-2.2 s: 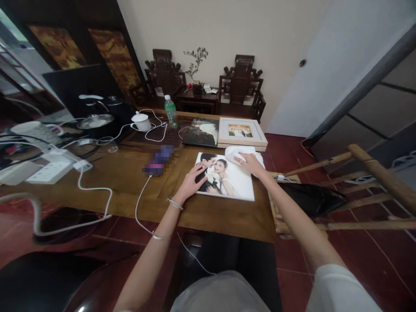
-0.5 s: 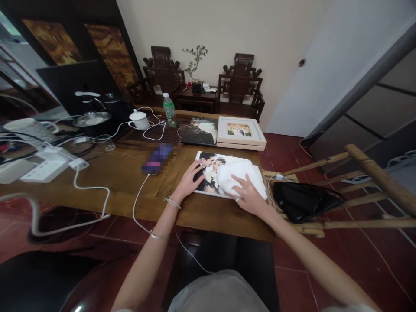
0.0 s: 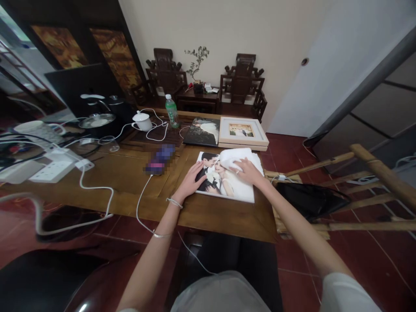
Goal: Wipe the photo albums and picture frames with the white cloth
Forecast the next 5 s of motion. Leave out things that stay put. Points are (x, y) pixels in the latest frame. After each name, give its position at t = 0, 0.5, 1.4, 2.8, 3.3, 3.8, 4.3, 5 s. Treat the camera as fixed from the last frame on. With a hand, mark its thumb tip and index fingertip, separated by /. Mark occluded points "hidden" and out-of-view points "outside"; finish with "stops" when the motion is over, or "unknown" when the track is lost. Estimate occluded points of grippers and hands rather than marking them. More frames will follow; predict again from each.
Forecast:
white cloth: (241, 163) (245, 172) (242, 157) (234, 167) (232, 187) (235, 156) (232, 193) (216, 171)
left hand: (207, 176)/(206, 163) (207, 175)/(207, 163) (206, 176)/(207, 163) (207, 176)/(207, 163) (207, 175)/(206, 163) (203, 172)/(206, 163) (202, 172)/(206, 163) (196, 167)/(198, 155)
right hand: (232, 168)/(229, 166) (237, 182)/(232, 180) (231, 157)/(229, 157) (231, 181)/(219, 177) (233, 206)/(217, 204) (234, 164)/(223, 159) (232, 214)/(217, 213) (212, 188)/(202, 186)

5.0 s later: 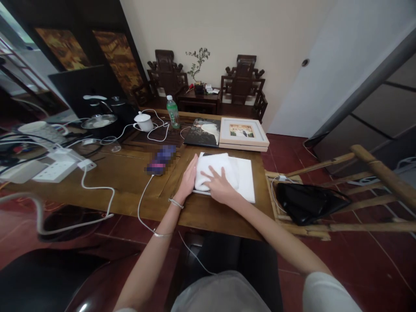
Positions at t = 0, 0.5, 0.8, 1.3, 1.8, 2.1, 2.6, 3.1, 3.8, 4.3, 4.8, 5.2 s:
white cloth: (216, 172) (234, 173) (221, 157) (232, 158) (250, 183) (246, 191) (252, 161) (251, 203) (248, 159) (247, 200) (241, 174) (240, 165)
left hand: (197, 167)/(199, 156) (203, 173)/(207, 165) stops
right hand: (213, 188)/(202, 186) (235, 188)/(221, 186) (218, 166)/(207, 159) (228, 167)/(217, 163) (252, 202)/(236, 198) (252, 213)/(233, 211) (254, 170)/(240, 166) (258, 225)/(241, 226) (247, 166)/(235, 162) (252, 223)/(235, 222) (243, 188)/(228, 184) (241, 179)/(228, 175)

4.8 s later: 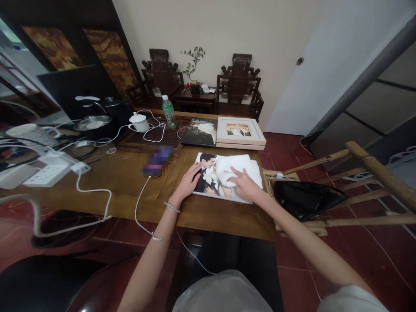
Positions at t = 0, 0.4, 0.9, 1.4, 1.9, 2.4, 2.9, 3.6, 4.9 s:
white cloth: (239, 172) (238, 164) (236, 196) (234, 159) (237, 161) (231, 196) (232, 166) (232, 183) (235, 170)
right hand: (241, 187)/(226, 183) (239, 178)/(225, 174) (240, 219)/(224, 219) (234, 171)/(222, 166) (235, 172)/(223, 167) (233, 218)/(217, 216) (229, 178)/(218, 174) (228, 201)/(216, 198) (232, 185)/(221, 181)

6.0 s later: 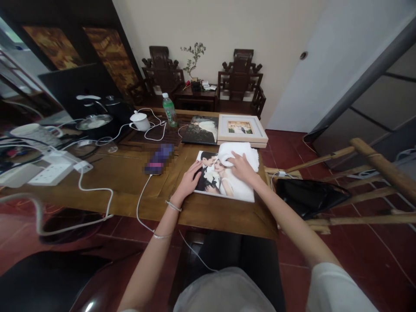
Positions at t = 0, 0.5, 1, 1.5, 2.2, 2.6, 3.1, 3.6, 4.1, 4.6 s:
white cloth: (239, 157) (239, 191) (242, 174) (247, 170) (247, 179) (254, 164) (254, 176) (249, 187) (245, 166) (241, 192)
right hand: (237, 168)/(225, 162) (241, 212)/(225, 209) (241, 189)/(228, 185) (244, 185)/(232, 179) (248, 195)/(234, 190) (254, 176)/(241, 168) (253, 193)/(239, 187) (250, 207)/(233, 203) (243, 180)/(231, 173) (241, 213)/(226, 211)

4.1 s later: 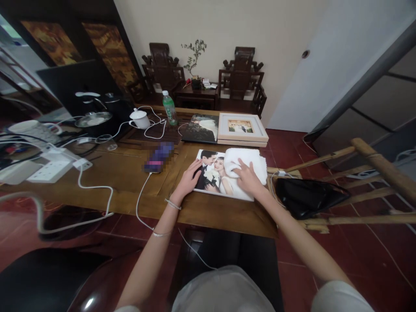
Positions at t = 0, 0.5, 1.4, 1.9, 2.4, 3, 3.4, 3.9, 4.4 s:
white cloth: (245, 165) (241, 191) (238, 160) (232, 190) (232, 159) (232, 175) (229, 184) (228, 159) (229, 156)
right hand: (243, 179)/(231, 172) (241, 212)/(225, 209) (236, 172)/(223, 167) (231, 211)/(217, 209) (228, 170)/(218, 165) (230, 192)/(217, 188) (231, 202)/(215, 200) (224, 170)/(213, 166) (224, 167)/(214, 163)

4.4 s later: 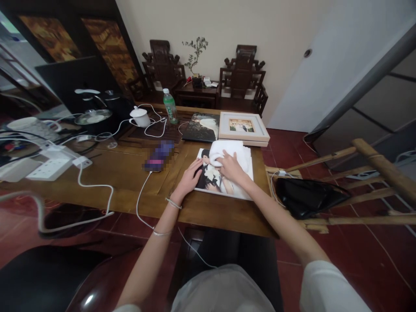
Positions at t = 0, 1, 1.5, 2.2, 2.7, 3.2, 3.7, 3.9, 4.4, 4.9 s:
white cloth: (230, 155) (231, 166) (226, 168) (239, 173) (227, 154) (235, 192) (236, 158) (236, 159) (235, 189) (252, 160)
right hand: (224, 167)/(215, 162) (231, 181)/(219, 178) (224, 184)/(212, 180) (240, 191)/(224, 187) (223, 166)/(214, 163) (239, 214)/(222, 213) (235, 170)/(223, 166) (231, 172)/(221, 168) (239, 209)/(220, 206) (252, 171)/(239, 163)

